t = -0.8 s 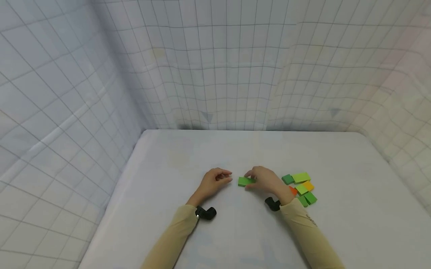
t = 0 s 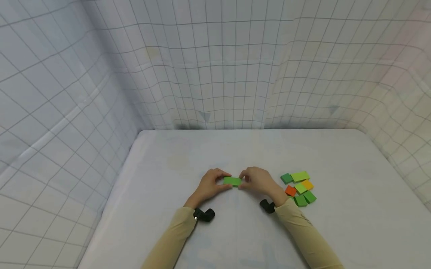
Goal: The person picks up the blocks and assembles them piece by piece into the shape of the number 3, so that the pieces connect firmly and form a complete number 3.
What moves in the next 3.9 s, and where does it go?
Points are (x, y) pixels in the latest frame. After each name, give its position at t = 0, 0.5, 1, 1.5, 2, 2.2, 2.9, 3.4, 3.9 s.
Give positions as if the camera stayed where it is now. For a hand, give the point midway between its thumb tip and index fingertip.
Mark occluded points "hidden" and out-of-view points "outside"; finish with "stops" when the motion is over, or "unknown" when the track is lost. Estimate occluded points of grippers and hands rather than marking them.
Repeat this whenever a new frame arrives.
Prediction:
dark green square block: (286, 179) (285, 178) (285, 177) (281, 177) (260, 179) (251, 181) (244, 182) stops
right hand: (232, 184) (248, 175) (277, 180) (272, 181) (251, 181) (242, 182) (234, 184) stops

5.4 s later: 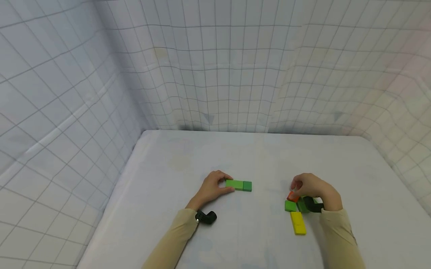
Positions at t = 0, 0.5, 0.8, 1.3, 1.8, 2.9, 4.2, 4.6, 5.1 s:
red-orange square block: (293, 197) (290, 194) (281, 188) (272, 186) (269, 186) (254, 177) stops
right hand: (284, 193) (282, 195) (273, 189) (265, 186) (263, 186) (250, 176) (247, 177) (249, 173) (272, 176)

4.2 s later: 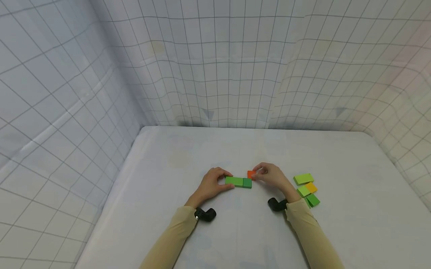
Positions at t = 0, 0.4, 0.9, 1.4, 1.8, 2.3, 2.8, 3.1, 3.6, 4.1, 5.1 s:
green square block: (289, 203) (289, 203) (289, 203) (289, 203) (282, 197) (264, 195) (257, 198) (255, 197) (253, 195) stops
right hand: (246, 174) (249, 170) (272, 173) (282, 203) (274, 199) (255, 197) (252, 198) (250, 196) (249, 194) stops

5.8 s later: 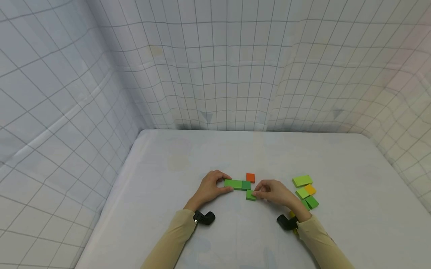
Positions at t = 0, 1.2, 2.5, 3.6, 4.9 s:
lime green square block: (302, 193) (302, 193) (302, 193) (293, 196) (257, 209)
yellow rectangular block: (295, 223) (298, 222) (300, 214) stops
right hand: (248, 194) (287, 217) (291, 203) (285, 200) (254, 209)

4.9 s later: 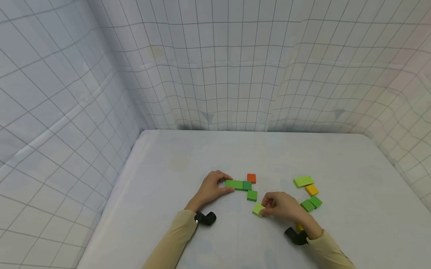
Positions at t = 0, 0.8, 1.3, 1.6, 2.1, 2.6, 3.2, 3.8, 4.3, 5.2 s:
yellow rectangular block: (300, 226) (300, 226) (300, 226) (300, 226) (300, 226) (300, 226) (300, 226) (300, 226) (302, 217) (284, 223)

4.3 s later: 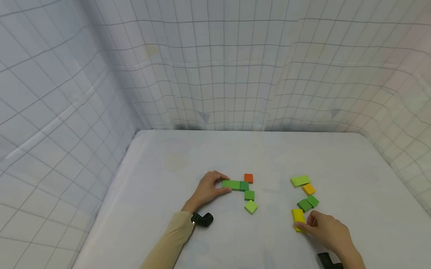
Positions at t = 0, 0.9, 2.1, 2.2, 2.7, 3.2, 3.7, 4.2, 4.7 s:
yellow rectangular block: (299, 220) (281, 227) (243, 234) (240, 232) (235, 229) (232, 225) (231, 216) (233, 213) (234, 212)
right hand: (296, 227) (273, 228) (243, 233) (241, 232) (235, 230) (232, 225) (231, 216) (233, 213) (234, 211)

